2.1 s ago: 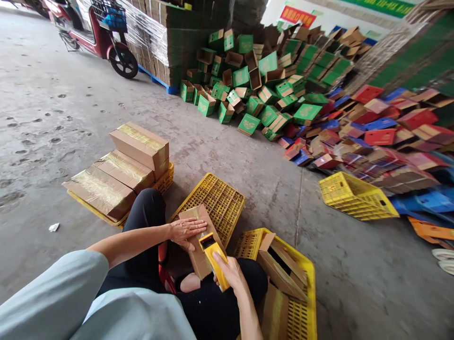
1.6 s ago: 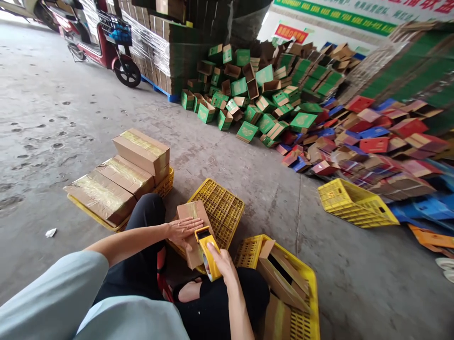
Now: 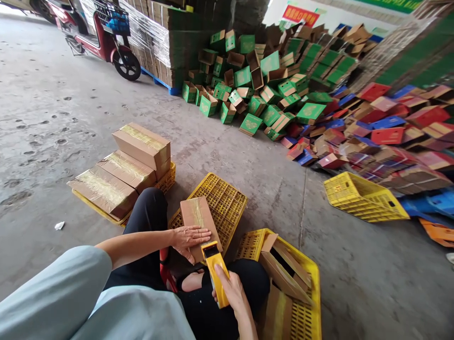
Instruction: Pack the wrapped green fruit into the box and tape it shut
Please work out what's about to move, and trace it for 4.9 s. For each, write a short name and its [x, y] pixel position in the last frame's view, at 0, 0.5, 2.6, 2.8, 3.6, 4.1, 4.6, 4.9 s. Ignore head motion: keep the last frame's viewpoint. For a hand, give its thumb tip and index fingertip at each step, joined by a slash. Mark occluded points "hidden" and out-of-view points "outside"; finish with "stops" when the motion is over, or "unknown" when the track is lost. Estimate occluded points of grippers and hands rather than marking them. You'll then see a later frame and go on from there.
brown cardboard box: [200, 230] [200, 230] [203, 231] [208, 238] [194, 237] [201, 243] [206, 253] [209, 251]
yellow tape dispenser: [217, 274] [222, 290] [221, 278] [234, 277] [215, 235] [226, 256] [231, 280] [231, 279]
left hand: [195, 264]/[211, 239] [196, 262]/[211, 239] [198, 199]/[190, 206] [196, 204]/[190, 216] [203, 239]/[214, 205] [204, 245]/[225, 218] [209, 271]/[235, 232] [210, 268]/[239, 234]
right hand: [217, 263]/[215, 280] [219, 273]/[221, 293] [225, 267]/[219, 270] [240, 268]/[232, 270] [218, 221]/[213, 222] [224, 246]/[228, 235] [233, 270]/[235, 255] [232, 273]/[234, 256]

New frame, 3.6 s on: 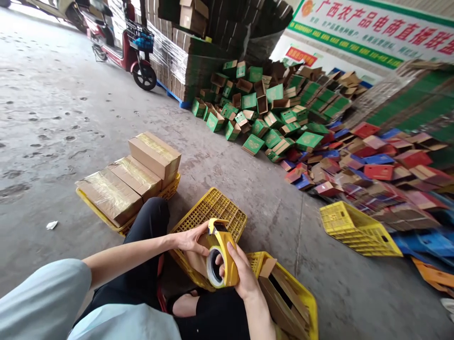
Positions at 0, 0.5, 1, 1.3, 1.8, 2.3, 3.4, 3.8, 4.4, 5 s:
brown cardboard box: [199, 255] [206, 262] [210, 273] [212, 272] [215, 259] [214, 256] [215, 246] [216, 246] [216, 246] [213, 246]
yellow tape dispenser: [222, 255] [231, 280] [234, 306] [234, 304] [242, 317] [234, 308] [230, 292] [238, 316] [241, 330] [227, 306]
left hand: [209, 259]/[220, 223] [210, 264]/[230, 237] [212, 294]/[239, 253] [213, 291]/[242, 256] [210, 268]/[235, 238] [211, 256]/[233, 239] [208, 273]/[230, 246] [208, 272]/[231, 244] [216, 278]/[235, 260] [218, 224]/[211, 229]
right hand: [227, 241]/[219, 241] [232, 268]/[232, 256] [239, 296]/[237, 278] [237, 299]/[236, 279] [243, 312]/[242, 290] [235, 295]/[234, 278] [233, 283]/[233, 267] [239, 304]/[238, 284] [243, 321]/[240, 299] [228, 294]/[226, 277]

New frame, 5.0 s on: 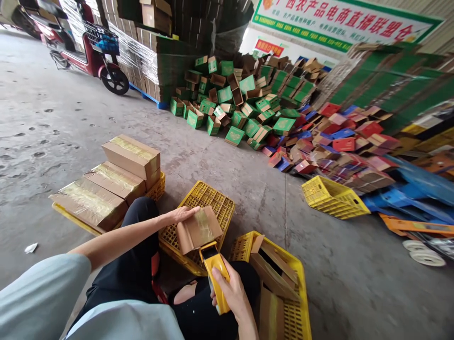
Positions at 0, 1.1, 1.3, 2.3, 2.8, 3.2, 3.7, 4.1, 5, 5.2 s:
brown cardboard box: [199, 230] [183, 233] [183, 233] [189, 240] [189, 241] [190, 243] [189, 241] [189, 242] [185, 230] [186, 230]
yellow tape dispenser: [216, 278] [186, 227] [187, 228] [200, 249] [198, 252] [204, 262] [206, 265] [210, 275] [206, 267] [206, 267]
left hand: [201, 209]/[197, 216] [178, 208]/[183, 205] [178, 214]/[182, 204] [180, 242]/[188, 217] [179, 254]/[188, 224] [178, 258]/[190, 227] [184, 265]/[196, 234] [186, 273]/[200, 241] [181, 259]/[197, 235] [181, 265]/[199, 237]
right hand: [214, 266]/[216, 255] [178, 218]/[180, 215] [179, 219]/[180, 216] [194, 241]/[196, 234] [193, 244]/[195, 236] [199, 254]/[203, 244] [202, 259]/[205, 249] [205, 265]/[208, 254] [203, 257]/[203, 253] [201, 254]/[202, 248]

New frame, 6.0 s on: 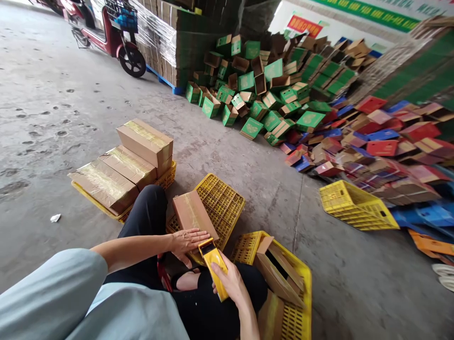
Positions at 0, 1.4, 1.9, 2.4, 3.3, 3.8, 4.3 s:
brown cardboard box: [195, 222] [196, 222] [196, 221] [197, 222] [197, 238] [197, 242] [200, 242]
yellow tape dispenser: [216, 268] [221, 279] [217, 264] [231, 243] [220, 225] stops
left hand: [192, 268]/[211, 240] [201, 223]/[202, 204] [196, 200]/[187, 197] [196, 201]/[188, 196] unknown
right hand: [212, 260]/[216, 249] [216, 268]/[215, 260] [212, 253]/[210, 256] [227, 238]/[230, 234] [220, 244]/[226, 246] unknown

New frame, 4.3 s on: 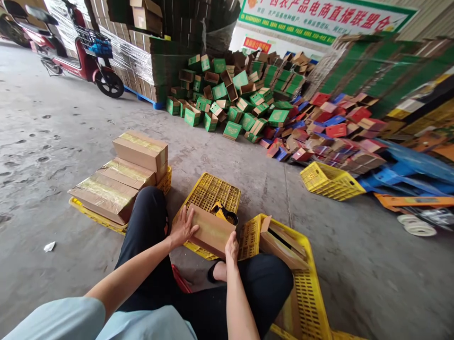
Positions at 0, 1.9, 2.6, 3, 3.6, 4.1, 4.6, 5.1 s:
left hand: [197, 225]/[191, 209] [199, 234]/[200, 218] [203, 244]/[206, 229] [204, 245]/[207, 228] [195, 237]/[194, 218] [196, 235]/[195, 219] [198, 232]/[202, 219] [204, 234]/[205, 220]
right hand: [231, 228]/[230, 230] [204, 235]/[200, 237] [223, 244]/[219, 240] [216, 242]/[213, 237] [197, 236]/[200, 228] [214, 243]/[220, 236] [203, 232]/[207, 224] [216, 236]/[223, 231]

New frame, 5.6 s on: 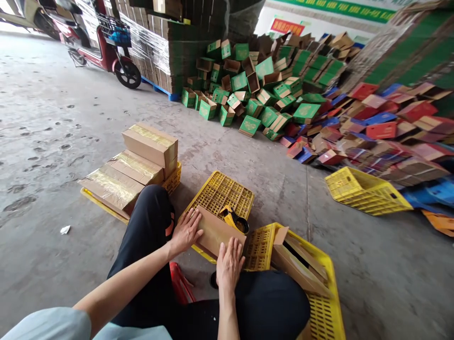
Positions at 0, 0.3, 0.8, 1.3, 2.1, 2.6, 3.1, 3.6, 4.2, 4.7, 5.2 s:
left hand: [202, 230]/[202, 214] [204, 243]/[210, 231] [206, 246]/[209, 230] [208, 249]/[212, 232] [200, 255]/[210, 238] [202, 259]/[210, 242] [201, 242]/[202, 228] [193, 231]/[194, 220] [190, 225]/[192, 215] [201, 233]/[203, 218] unknown
right hand: [222, 244]/[232, 237] [207, 248]/[212, 235] [235, 255]/[240, 250] [239, 251]/[242, 248] [209, 259]/[215, 246] [209, 253]/[211, 241] [223, 260]/[232, 252] [199, 246]/[205, 233] [192, 230]/[192, 215] [229, 250]/[233, 240] [240, 253]/[240, 245]

